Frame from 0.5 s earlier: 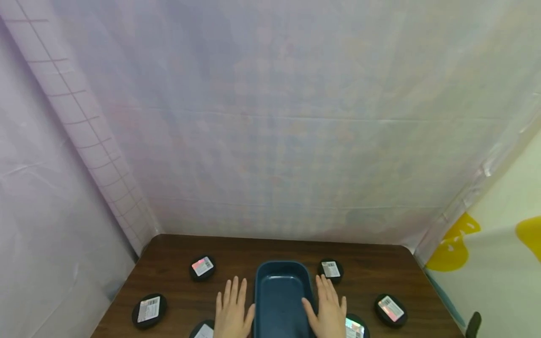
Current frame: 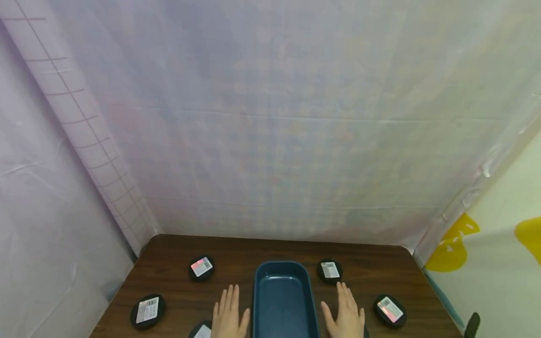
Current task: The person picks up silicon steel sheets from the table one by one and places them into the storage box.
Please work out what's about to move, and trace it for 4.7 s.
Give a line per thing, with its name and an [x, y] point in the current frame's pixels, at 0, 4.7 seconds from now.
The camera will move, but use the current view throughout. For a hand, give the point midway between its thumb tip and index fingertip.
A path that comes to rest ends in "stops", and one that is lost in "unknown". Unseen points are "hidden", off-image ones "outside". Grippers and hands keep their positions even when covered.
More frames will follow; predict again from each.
right hand: [327, 291] [356, 319]

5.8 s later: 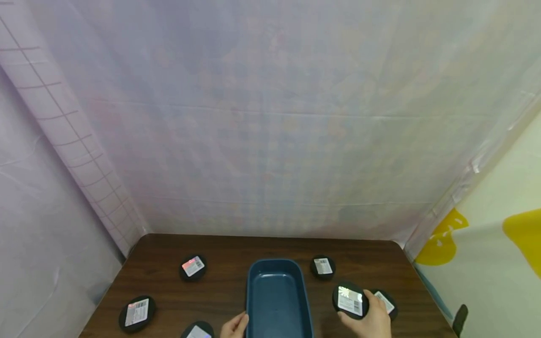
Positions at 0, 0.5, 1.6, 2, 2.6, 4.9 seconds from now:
black round silicon steel sheet with label: [350, 300] [345, 299] [306, 300] [299, 300] [292, 303] hidden
right hand: [350, 302] [343, 299] [305, 300] [297, 300] [291, 302] unknown

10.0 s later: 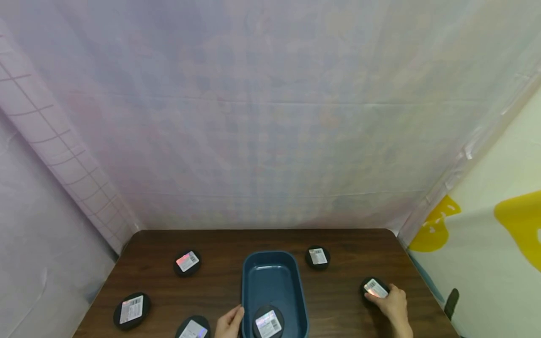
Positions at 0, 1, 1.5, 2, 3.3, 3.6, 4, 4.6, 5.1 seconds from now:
black round silicon steel sheet with label: [375, 290] [377, 288] [379, 279] [383, 271] [369, 273] [365, 274] [357, 275] [349, 276] [335, 276]
right hand: [376, 290] [376, 289] [380, 280] [383, 272] [368, 272] [364, 273] [355, 274] [346, 274] [332, 274]

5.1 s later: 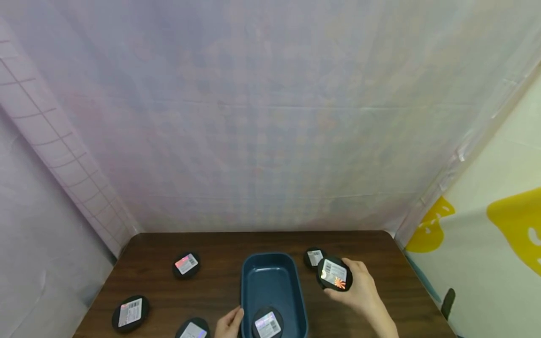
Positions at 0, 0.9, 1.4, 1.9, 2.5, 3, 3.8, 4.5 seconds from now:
black round silicon steel sheet with label: [334, 274] [309, 277] [297, 277] [283, 278] [269, 288] [266, 302] [265, 318] [267, 324]
right hand: [331, 274] [307, 276] [295, 276] [280, 278] [268, 287] [265, 302] [264, 318] [265, 325]

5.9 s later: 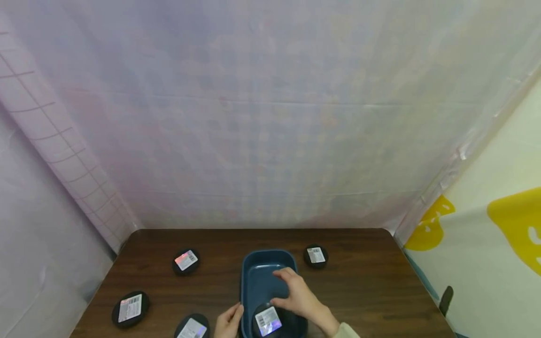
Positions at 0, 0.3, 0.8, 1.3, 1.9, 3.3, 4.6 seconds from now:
right hand: [270, 285] [275, 279] [283, 272] [293, 263] [305, 256] [318, 257] [317, 258]

